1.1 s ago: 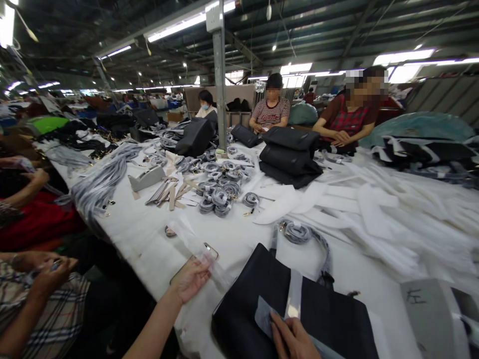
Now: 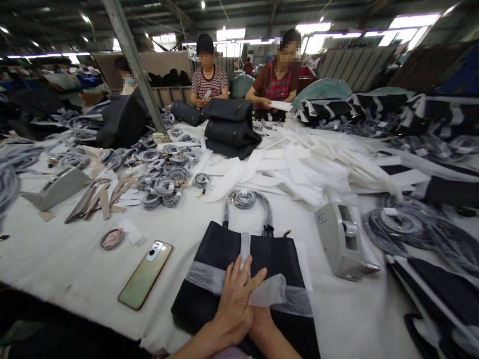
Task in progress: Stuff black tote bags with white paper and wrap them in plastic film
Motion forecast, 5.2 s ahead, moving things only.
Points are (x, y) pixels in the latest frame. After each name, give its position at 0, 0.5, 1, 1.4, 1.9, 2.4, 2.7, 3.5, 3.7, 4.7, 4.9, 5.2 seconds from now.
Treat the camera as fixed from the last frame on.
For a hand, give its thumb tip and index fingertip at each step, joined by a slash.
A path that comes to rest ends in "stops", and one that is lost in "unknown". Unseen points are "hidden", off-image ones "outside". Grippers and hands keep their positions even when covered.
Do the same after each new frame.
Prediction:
translucent plastic film strip: (251, 288) (245, 291) (240, 292) stops
small piece of clear tape: hidden hidden hidden hidden hidden hidden hidden hidden (366, 259) (370, 292) (373, 299) (361, 307)
left hand: (248, 294)/(263, 269) (249, 293)/(261, 270) (252, 294)/(272, 278) (264, 311)/(270, 277) (262, 311)/(275, 285) (286, 346)/(292, 307) (284, 344)/(293, 310) (277, 324)/(291, 313) (277, 324)/(291, 313) (282, 337)/(293, 314) (284, 337)/(293, 313) (280, 340)/(293, 312)

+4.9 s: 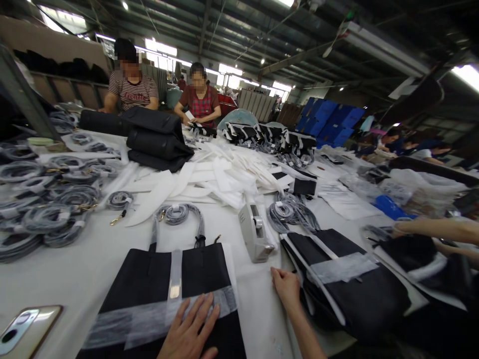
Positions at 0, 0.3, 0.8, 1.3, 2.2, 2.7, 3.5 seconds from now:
small piece of clear tape: (271, 267) (261, 277) (216, 301) (214, 298) (221, 294) (225, 292) hidden
right hand: (274, 266)/(271, 277) (262, 279)/(261, 285) (217, 300)/(226, 314) (215, 294)/(223, 301) (225, 295)/(229, 307) (228, 296)/(230, 282) (240, 279)/(237, 269)

